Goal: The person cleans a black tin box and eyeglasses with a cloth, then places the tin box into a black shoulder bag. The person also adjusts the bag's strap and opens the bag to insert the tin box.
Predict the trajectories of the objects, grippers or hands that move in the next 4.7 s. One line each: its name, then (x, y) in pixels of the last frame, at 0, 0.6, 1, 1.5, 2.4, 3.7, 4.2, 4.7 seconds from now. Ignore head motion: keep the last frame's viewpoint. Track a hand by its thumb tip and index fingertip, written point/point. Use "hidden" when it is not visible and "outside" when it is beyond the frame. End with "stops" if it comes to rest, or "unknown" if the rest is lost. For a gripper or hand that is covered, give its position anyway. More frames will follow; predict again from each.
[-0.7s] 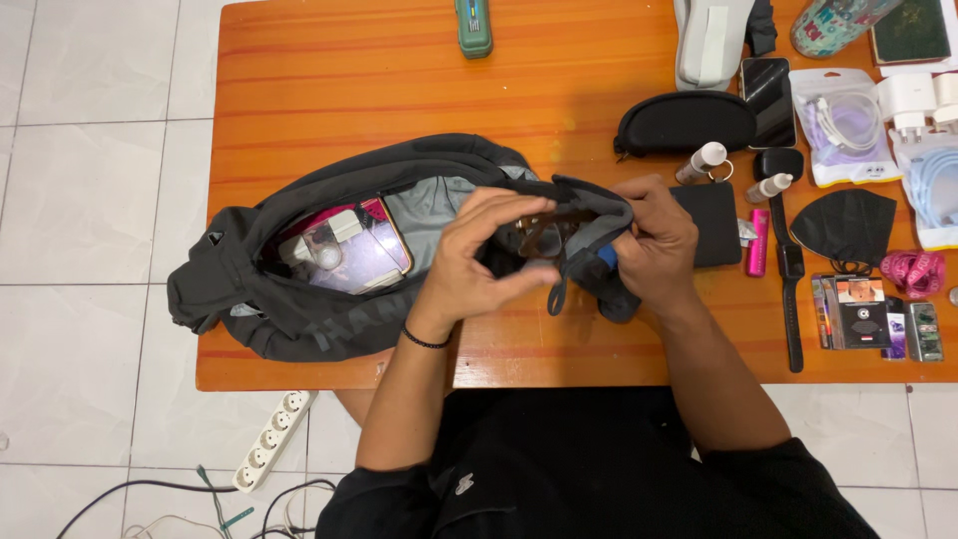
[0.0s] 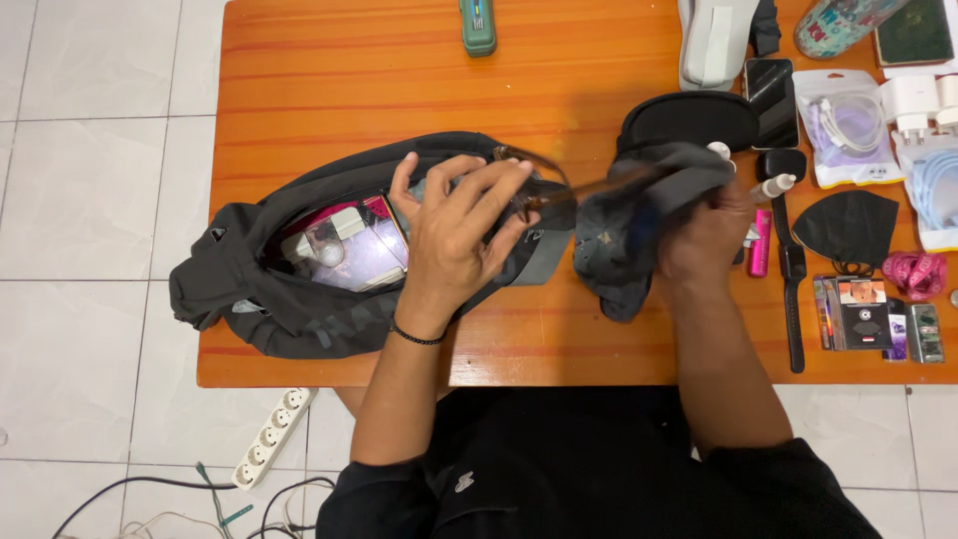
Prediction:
brown-framed eyeglasses: (527, 187) (539, 176) (533, 190) (522, 204) (490, 187) (525, 139) (514, 175) (504, 206)
gray and blue cleaning cloth: (636, 222) (577, 248) (580, 241) (600, 224) (594, 223) (579, 216) (571, 218) (580, 191)
left hand: (534, 214)/(524, 167) (554, 200)/(554, 162) (554, 211)/(551, 180) (545, 233)/(538, 204) (472, 209)/(458, 153) (534, 176)/(525, 137) (527, 195)/(516, 168) (514, 216)/(509, 194)
right hand: (682, 169)/(679, 156) (579, 209)/(569, 188) (604, 197)/(582, 185) (646, 174)/(627, 155) (611, 190)/(595, 165) (588, 137)/(556, 140) (593, 145)/(565, 146) (630, 109)/(608, 105)

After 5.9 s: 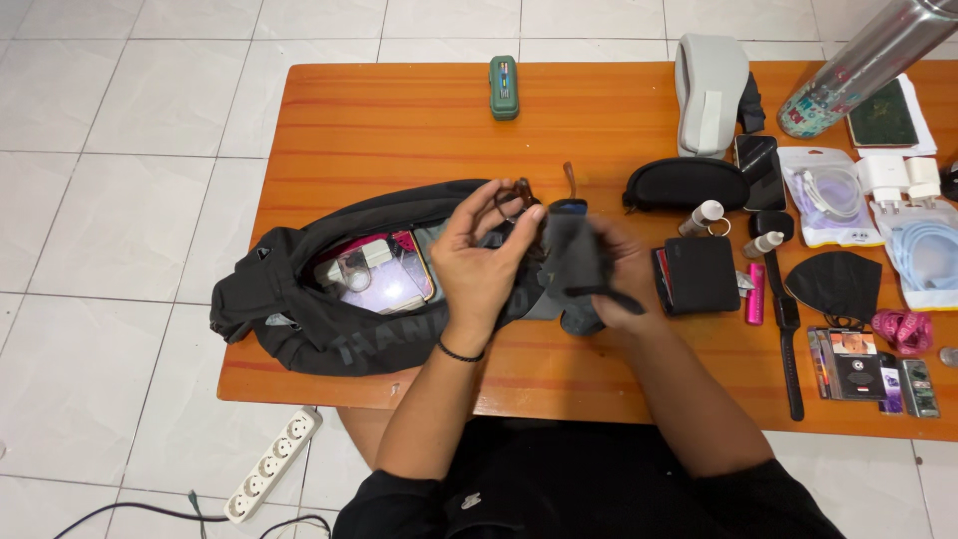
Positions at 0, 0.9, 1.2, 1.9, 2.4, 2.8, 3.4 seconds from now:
brown-framed eyeglasses: (527, 210) (559, 212) (555, 209) (567, 208) (555, 217) (524, 182) (579, 199)
gray and blue cleaning cloth: (572, 264) (582, 263) (579, 258) (583, 248) (588, 254) (591, 274) (570, 282)
left hand: (537, 213)/(505, 178) (565, 247)/(561, 233) (556, 243)/(557, 226) (569, 255)/(568, 242) (558, 254)/(561, 237) (537, 208)/(524, 201) (583, 221)/(581, 214)
right hand: (595, 230)/(578, 218) (591, 221)/(587, 214) (583, 225)/(596, 193) (596, 228)/(608, 189) (607, 216)/(622, 193) (623, 232)/(648, 211) (566, 252)/(585, 215)

